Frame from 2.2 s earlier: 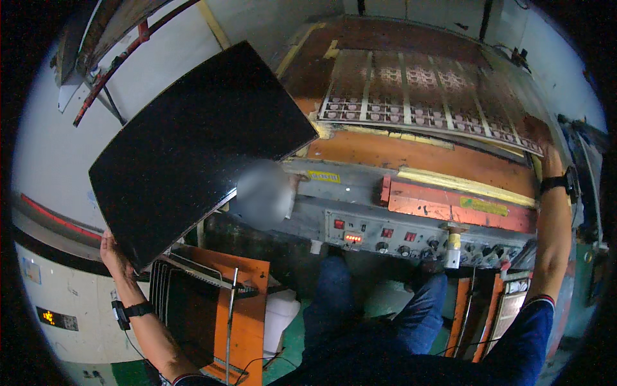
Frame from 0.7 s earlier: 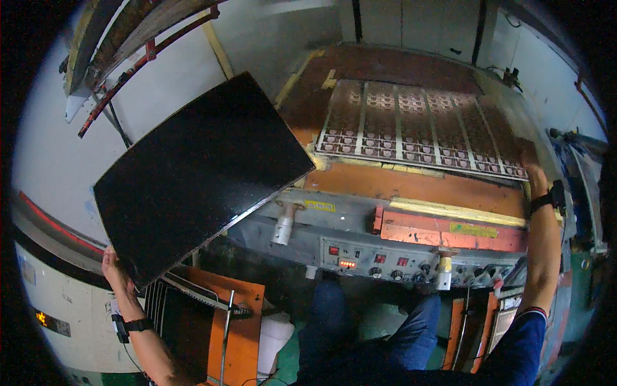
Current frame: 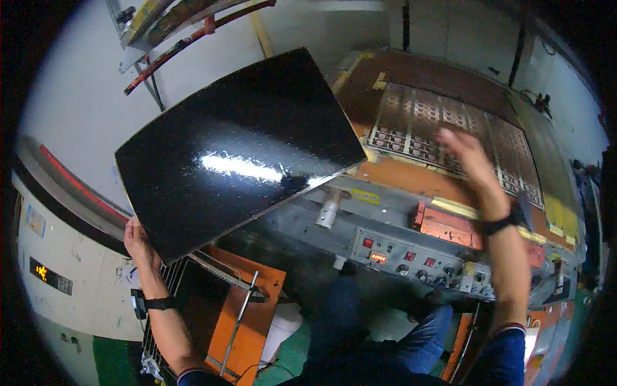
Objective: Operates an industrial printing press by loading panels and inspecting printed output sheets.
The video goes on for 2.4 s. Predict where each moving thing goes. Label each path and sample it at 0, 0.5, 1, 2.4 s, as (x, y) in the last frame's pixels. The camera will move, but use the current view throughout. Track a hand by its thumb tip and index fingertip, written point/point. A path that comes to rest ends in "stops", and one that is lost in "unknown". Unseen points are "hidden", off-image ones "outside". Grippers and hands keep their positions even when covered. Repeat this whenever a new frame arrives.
glossy black coated panel: (239, 154) (234, 182) (213, 256) (167, 318)
left hand: (136, 219)/(138, 213) (138, 252)/(141, 247) (151, 322)/(147, 309) (173, 379)/(157, 375)
right hand: (447, 138)/(442, 137) (394, 134)/(359, 127) (370, 265)/(347, 216) (207, 272)/(183, 259)

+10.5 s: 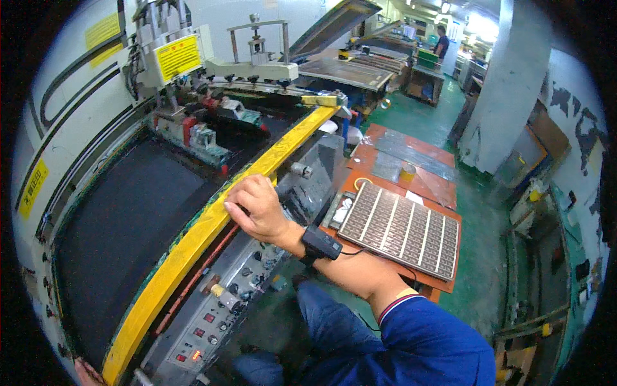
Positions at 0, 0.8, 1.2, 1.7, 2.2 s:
right hand: (231, 205)/(235, 203) (239, 213)/(239, 204) (232, 210)/(226, 188) (246, 232)/(236, 223) (225, 208)/(221, 203)

